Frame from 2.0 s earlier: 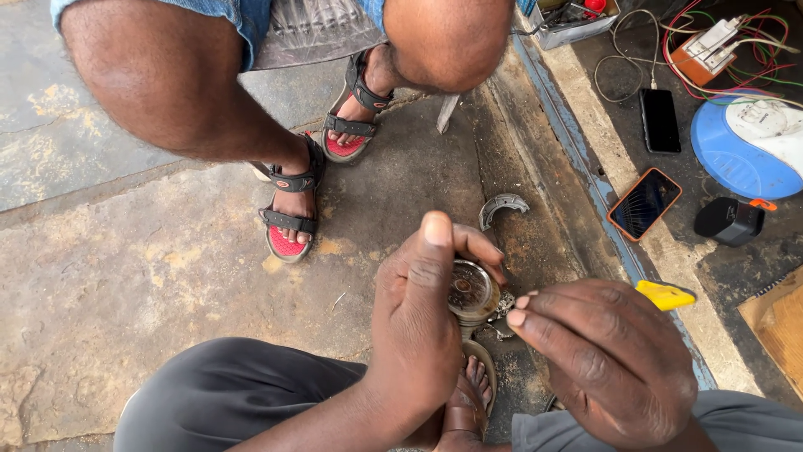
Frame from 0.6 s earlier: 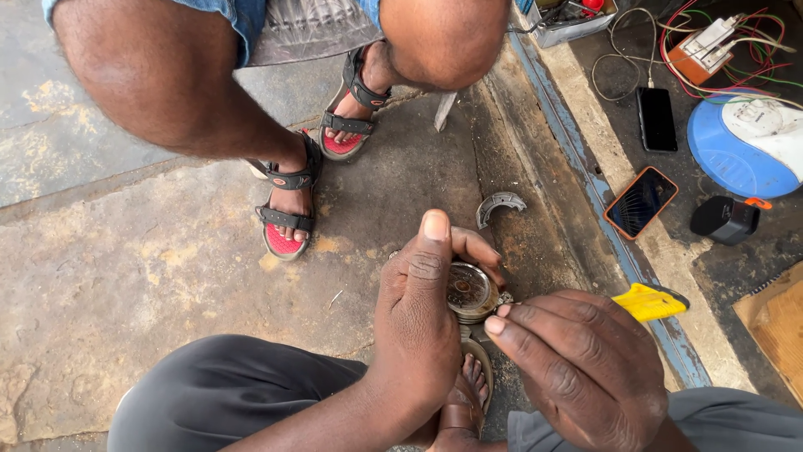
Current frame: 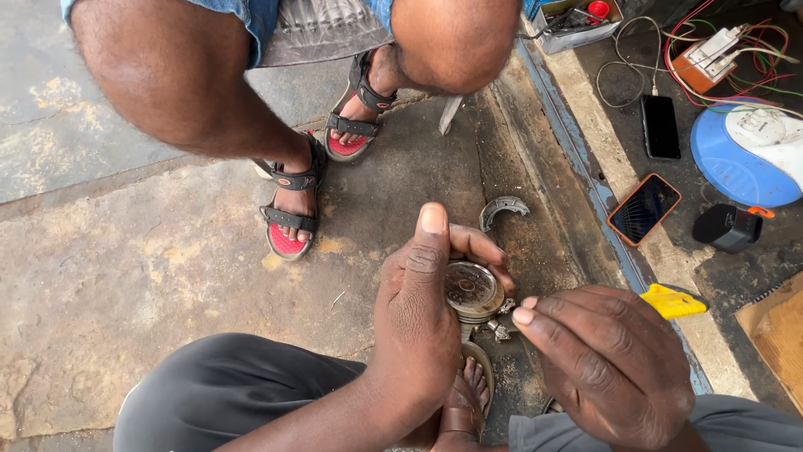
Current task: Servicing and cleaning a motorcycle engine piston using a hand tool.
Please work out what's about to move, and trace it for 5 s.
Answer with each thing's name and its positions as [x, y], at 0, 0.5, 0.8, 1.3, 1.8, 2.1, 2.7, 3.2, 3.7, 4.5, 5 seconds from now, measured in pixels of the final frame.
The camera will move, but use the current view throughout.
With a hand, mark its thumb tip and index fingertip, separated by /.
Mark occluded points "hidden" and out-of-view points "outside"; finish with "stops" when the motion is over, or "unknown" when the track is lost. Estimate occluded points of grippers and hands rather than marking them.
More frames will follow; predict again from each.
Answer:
metal engine piston: [473, 291] [470, 289] [469, 288] [468, 287] [459, 281] [462, 287] stops
yellow-handled knife: [670, 301] [664, 302] [664, 302] [663, 303] [654, 305] [668, 303] [676, 312] [685, 308] [682, 305] [683, 302] [675, 300]
left hand: [421, 218]/[494, 262] [421, 214]/[491, 261] [418, 215]/[490, 260] [411, 210]/[488, 256] [398, 204]/[479, 248] [401, 204]/[484, 249] [402, 212]/[489, 254] [403, 210]/[487, 253] [404, 207]/[487, 251] [395, 209]/[480, 244] [401, 200]/[490, 247]

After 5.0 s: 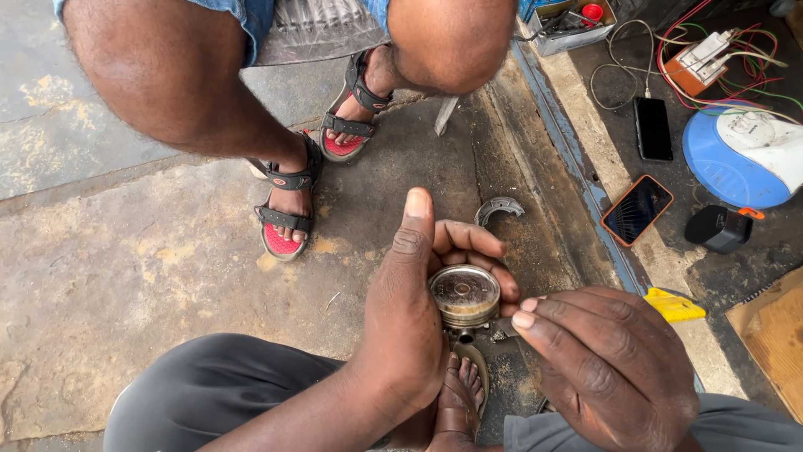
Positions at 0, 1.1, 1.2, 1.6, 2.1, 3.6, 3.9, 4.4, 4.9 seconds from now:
yellow-handled knife: [673, 305] [680, 300] [676, 304] [673, 300] [660, 297] [657, 296] [648, 295] [656, 294] [673, 309]
right hand: [524, 322]/[527, 313] [526, 327]/[524, 316] [524, 327]/[519, 317] [521, 329]/[515, 316] [510, 340]/[507, 322] [509, 338]/[499, 319] [502, 334]/[500, 318] [509, 330]/[504, 315] [506, 318]/[508, 310]

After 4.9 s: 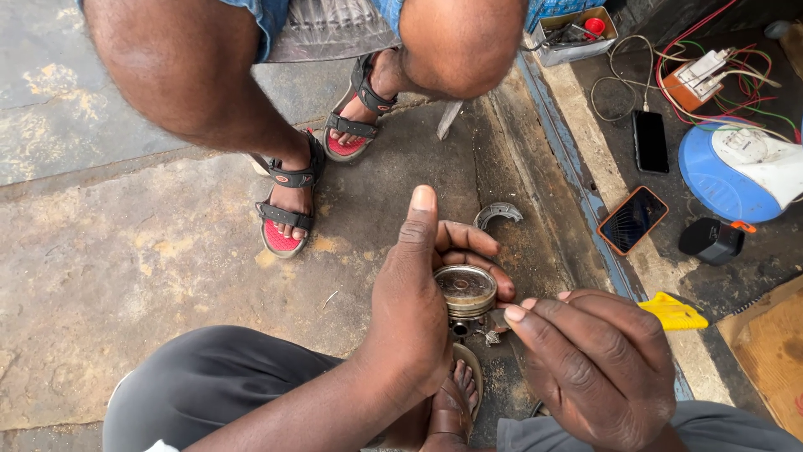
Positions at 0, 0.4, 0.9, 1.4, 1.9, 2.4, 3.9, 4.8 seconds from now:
yellow-handled knife: [671, 313] [663, 298] [665, 301] [671, 305] [659, 305] [668, 303] stops
left hand: [407, 198]/[482, 249] [411, 199]/[485, 251] [416, 199]/[491, 254] [416, 198]/[487, 252] [422, 202]/[493, 255] [424, 206]/[494, 258] [442, 211]/[507, 236] [435, 217]/[498, 243]
right hand: [507, 320]/[510, 311] [512, 327]/[519, 315] [516, 328]/[523, 319] [510, 328]/[522, 319] [507, 334]/[518, 322] [510, 329]/[517, 319] [516, 329]/[530, 319] [509, 325]/[520, 313]

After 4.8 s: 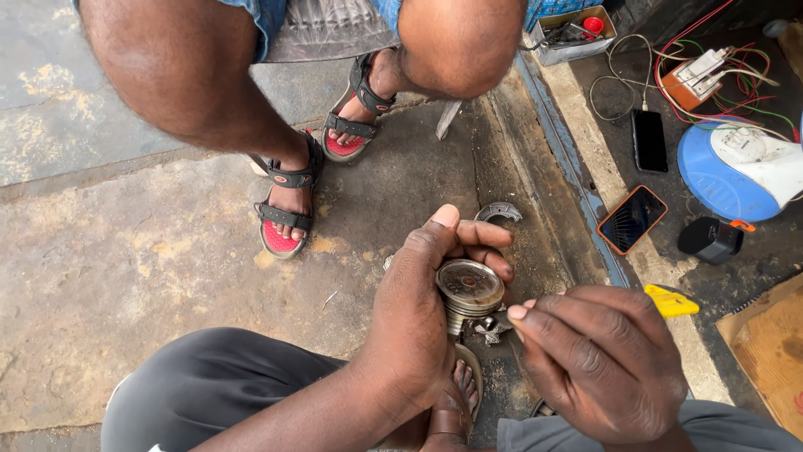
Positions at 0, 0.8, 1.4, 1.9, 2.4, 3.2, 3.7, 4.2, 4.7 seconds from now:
metal engine piston: [470, 290] [475, 282] [495, 277] [508, 280] [511, 284] [501, 288] stops
yellow-handled knife: [670, 301] [690, 305] [709, 304] [718, 298] [732, 301] [721, 311] [712, 310] [595, 346] [541, 306]
left hand: [435, 215]/[498, 242] [445, 249]/[495, 241] [498, 274]/[517, 217] [537, 289]/[541, 216] [552, 341]/[552, 245] [536, 321]/[519, 242] [536, 323]/[515, 247] [543, 323]/[519, 260] [546, 324]/[521, 263]
right hand: [509, 324]/[520, 312] [516, 319]/[524, 300] [536, 310]/[543, 294] [550, 304]/[563, 290] [566, 302]/[577, 289] [558, 305]/[567, 296] [551, 313]/[560, 302] [552, 306]/[564, 298] [546, 303]/[560, 289]

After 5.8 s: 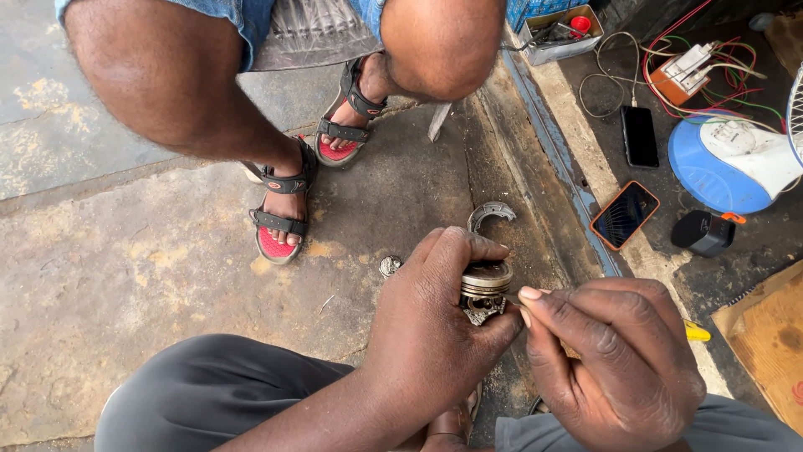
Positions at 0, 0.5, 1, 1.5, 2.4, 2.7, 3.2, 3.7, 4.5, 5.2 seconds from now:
yellow-handled knife: [695, 331] [693, 321] [692, 309] [699, 303] [693, 308] [693, 308] [700, 308] [689, 311] [698, 311] [705, 304]
right hand: [526, 309]/[536, 293] [520, 319]/[532, 301] [523, 320]/[535, 304] [522, 323]/[532, 305] [519, 321]/[529, 305] [515, 319]/[525, 303] [517, 320]/[526, 303] [512, 321]/[525, 305] [518, 320]/[529, 305] [520, 326]/[531, 308]

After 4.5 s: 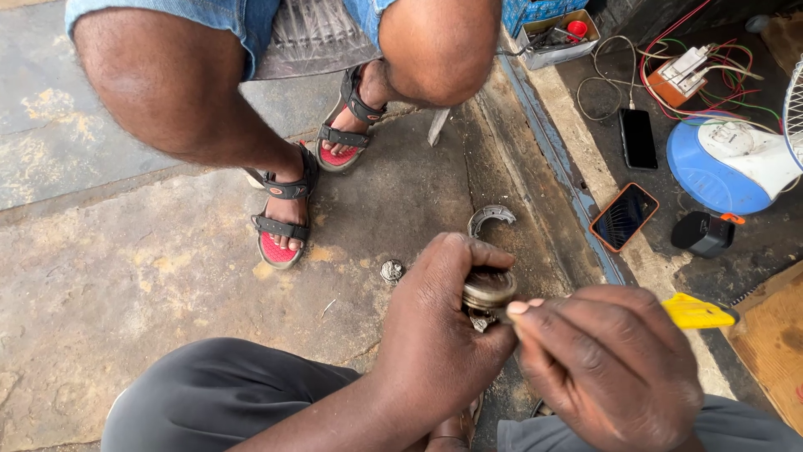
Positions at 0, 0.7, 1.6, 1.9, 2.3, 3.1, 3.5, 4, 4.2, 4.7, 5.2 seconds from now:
yellow-handled knife: [695, 313] [702, 306] [693, 305] [693, 309] [684, 311] [689, 308] [681, 309] [684, 310] [686, 309] [683, 307] [673, 314]

